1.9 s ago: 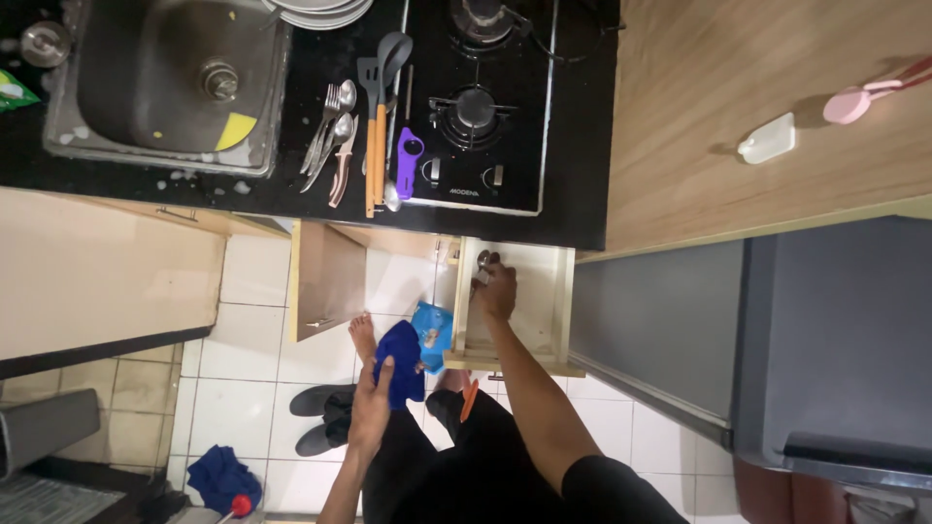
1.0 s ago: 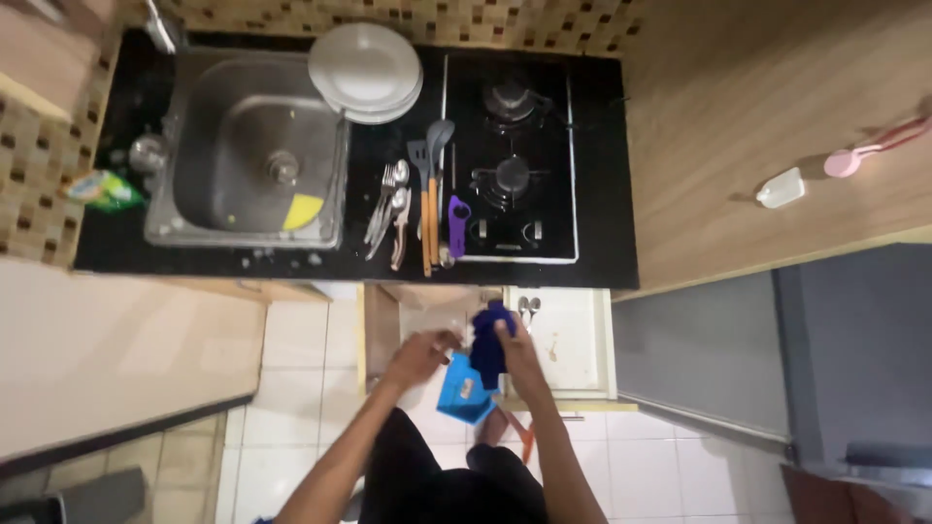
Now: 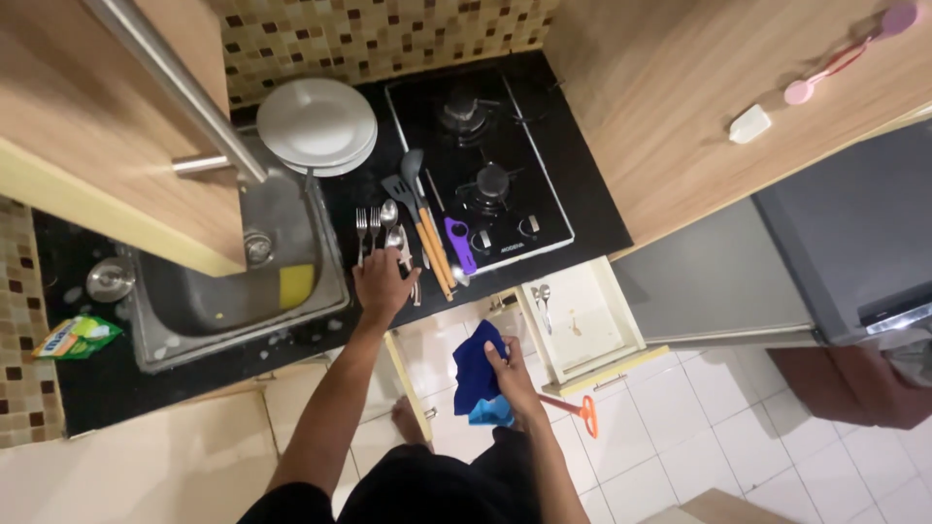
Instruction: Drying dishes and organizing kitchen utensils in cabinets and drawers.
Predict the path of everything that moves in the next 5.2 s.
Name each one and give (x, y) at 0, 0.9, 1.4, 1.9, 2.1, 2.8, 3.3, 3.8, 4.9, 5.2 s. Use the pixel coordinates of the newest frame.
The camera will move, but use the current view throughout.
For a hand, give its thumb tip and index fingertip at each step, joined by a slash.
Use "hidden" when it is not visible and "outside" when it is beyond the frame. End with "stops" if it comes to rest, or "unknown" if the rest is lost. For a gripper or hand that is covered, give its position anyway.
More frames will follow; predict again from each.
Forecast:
blue cloth: (476, 367) (488, 383) (486, 380) (490, 378) (485, 375) (488, 391) (479, 380) (461, 326) (401, 284) (405, 274)
slotted spatula with wooden handle: (418, 230) (397, 210) (395, 210) (384, 216) stops
gray ladle with wooden handle: (425, 213) (412, 197) (412, 194) (404, 197) stops
small knife with pinkish handle: (411, 277) (383, 271) (369, 268) (384, 255) stops
left hand: (413, 266)/(395, 253) (412, 258)/(395, 262) (428, 257)/(413, 239) (377, 255)/(362, 253) (380, 246)/(369, 243) (373, 237)/(362, 226) (382, 231)/(377, 228) (341, 278)/(350, 305) (388, 290)/(395, 319) (400, 291)/(410, 305)
right hand: (487, 345)/(489, 343) (500, 363)/(503, 361) (498, 361)/(501, 359) (501, 360)/(505, 360) (495, 358)/(498, 357) (499, 369)/(501, 369) (508, 357)/(498, 364) (497, 305)/(491, 312) (410, 294)/(401, 274) (413, 251)/(415, 250)

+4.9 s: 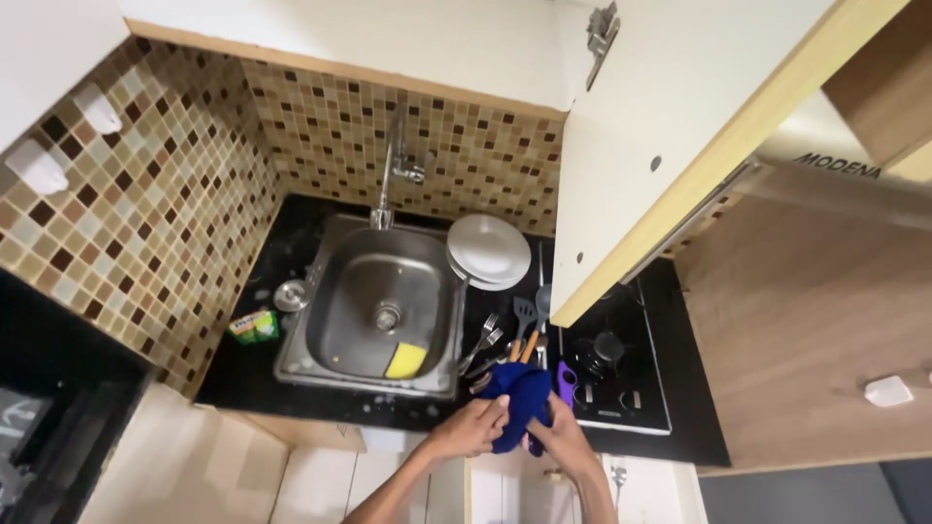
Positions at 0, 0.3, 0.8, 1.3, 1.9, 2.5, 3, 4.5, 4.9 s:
blue cloth: (520, 402) (525, 395) (516, 365) (522, 372) (523, 388) (529, 429) (561, 478) outside outside
metal tablespoon: hidden hidden hidden hidden hidden (532, 377) (569, 398) (669, 505) (675, 497)
left hand: (507, 402)/(501, 432) (514, 408)/(514, 425) (503, 380)/(508, 374) (516, 398)/(523, 404) (525, 442)/(526, 438) (531, 392)/(530, 394) (570, 424)/(572, 430) outside outside
right hand: (524, 415)/(523, 393) (541, 378)/(541, 378) (533, 346)/(529, 353) (537, 349)/(533, 346) (548, 366)/(538, 374) (541, 411)/(538, 396) (571, 461)/(566, 444) outside (678, 523)/(681, 508)

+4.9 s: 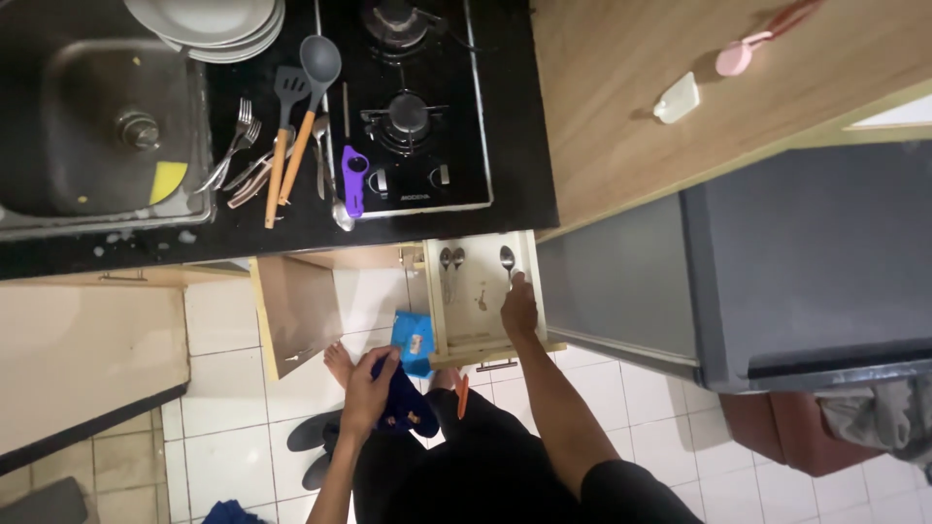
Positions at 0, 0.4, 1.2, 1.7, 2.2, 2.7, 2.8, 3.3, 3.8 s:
blue cloth: (403, 400) (408, 402) (402, 368) (363, 313) (337, 307) (318, 319) (310, 321) (307, 303) (264, 251)
metal tablespoon: hidden hidden hidden hidden hidden hidden hidden (231, 161) (249, 281)
left hand: (397, 356)/(397, 351) (403, 355)/(405, 352) (370, 334)/(382, 331) (302, 234)/(303, 245) (233, 154)/(224, 148) (254, 166)/(242, 159) (256, 159)/(241, 155) (199, 197)/(204, 195) (240, 284)/(232, 305)
right hand: (512, 290)/(517, 277) (509, 290)/(505, 269) (416, 323)/(421, 317) (374, 290)/(372, 290) (347, 305)/(361, 293) (319, 316)/(332, 305) (311, 318)/(324, 306) (311, 298)/(319, 279) (279, 234)/(278, 229)

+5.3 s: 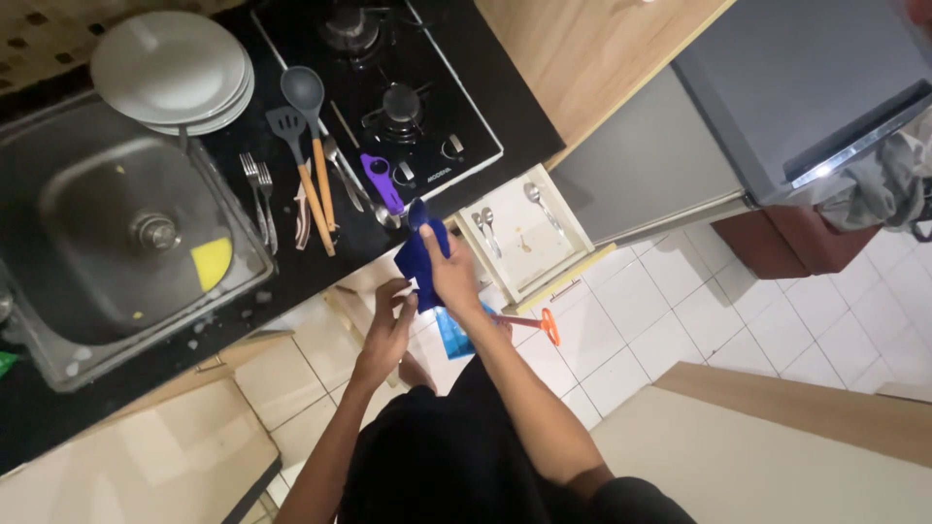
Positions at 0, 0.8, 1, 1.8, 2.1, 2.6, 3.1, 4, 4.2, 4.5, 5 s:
blue cloth: (421, 259) (415, 288) (442, 300) (463, 337) (476, 333) (478, 323) (460, 345) (481, 263) (476, 279) (482, 291) (440, 264)
metal tablespoon: (412, 287) (429, 254) (485, 239) (523, 210) stops
metal tablespoon: (341, 169) (341, 169) (341, 169) (341, 169) (341, 169) (341, 169) (341, 169) (341, 169) (341, 169) (330, 161) (319, 162)
left hand: (414, 295)/(413, 288) (419, 299)/(426, 309) (441, 312)/(441, 330) (468, 334)/(480, 355) (479, 330)/(498, 349) (485, 319)/(497, 337) (468, 340)/(475, 358) (391, 250)/(391, 250) (357, 187)/(350, 190) (339, 177)/(327, 178) (325, 206)/(315, 207)
right hand: (423, 230)/(417, 238) (428, 254)/(420, 254) (496, 234)/(487, 226) (530, 211)/(527, 209) (529, 215)/(523, 205) (529, 226)/(524, 211) (502, 245)/(493, 224) (475, 254)/(467, 248) (469, 268)/(473, 245) (477, 286)/(481, 274) (450, 288)/(458, 247)

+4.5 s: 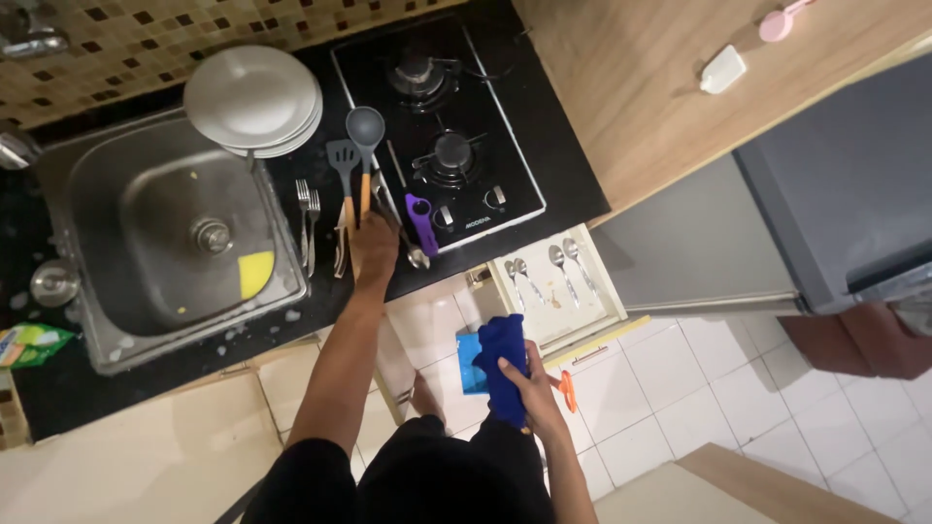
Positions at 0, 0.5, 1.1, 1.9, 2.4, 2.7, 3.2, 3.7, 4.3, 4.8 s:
blue cloth: (502, 364) (465, 328) (416, 288) (436, 310) (464, 295) (442, 316) (437, 330) (510, 356) (488, 384) (474, 402)
metal tablespoon: (379, 201) (365, 209) (392, 280) (399, 295) (404, 305) (445, 304) (505, 302) (556, 300) (561, 270) (554, 267)
left hand: (385, 217)/(374, 216) (363, 251)/(355, 249) (382, 329)/(389, 320) (404, 357)/(408, 347) (402, 350)/(414, 359) (430, 356)/(436, 358) (440, 356)/(443, 353) (506, 378)/(495, 380) (499, 400)/(488, 410) (484, 417)/(480, 426)
right hand: (498, 359)/(506, 345) (471, 355)/(486, 315) (421, 305)/(427, 289) (425, 305)/(428, 298) (473, 295)/(473, 285) (428, 313)/(421, 324) (455, 329)/(464, 295) (580, 273)/(578, 267) (567, 272)/(566, 268) (565, 270)/(564, 266)

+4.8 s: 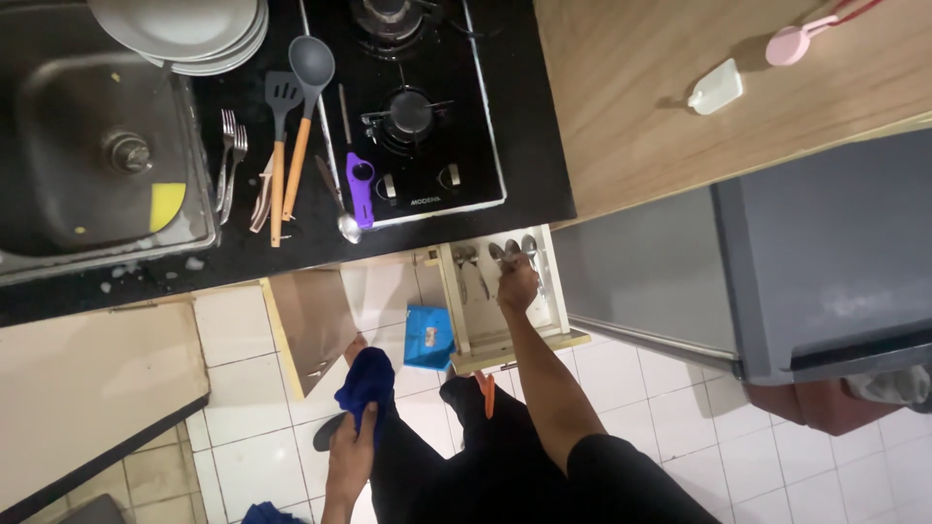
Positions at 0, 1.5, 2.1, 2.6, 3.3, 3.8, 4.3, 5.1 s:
blue cloth: (367, 387) (424, 358) (370, 298) (305, 246) (313, 278) (349, 325) (430, 347) (386, 421)
metal tablespoon: (341, 213) (346, 223) (320, 233) (284, 271) (344, 246) (416, 255) (481, 264) (486, 253)
left hand: (370, 406)/(370, 411) (316, 209)/(326, 201) (297, 252)/(306, 271) (271, 276)/(285, 303) (314, 290)/(336, 304) (337, 313)/(350, 314) (406, 354)/(409, 343) (366, 412)/(376, 429)
right hand: (511, 263)/(512, 259) (463, 356)/(452, 354) (381, 311)/(404, 268) (312, 219)/(307, 203) (329, 275)/(323, 271) (342, 309)/(344, 293) (477, 272)/(468, 266) (492, 258)/(498, 252)

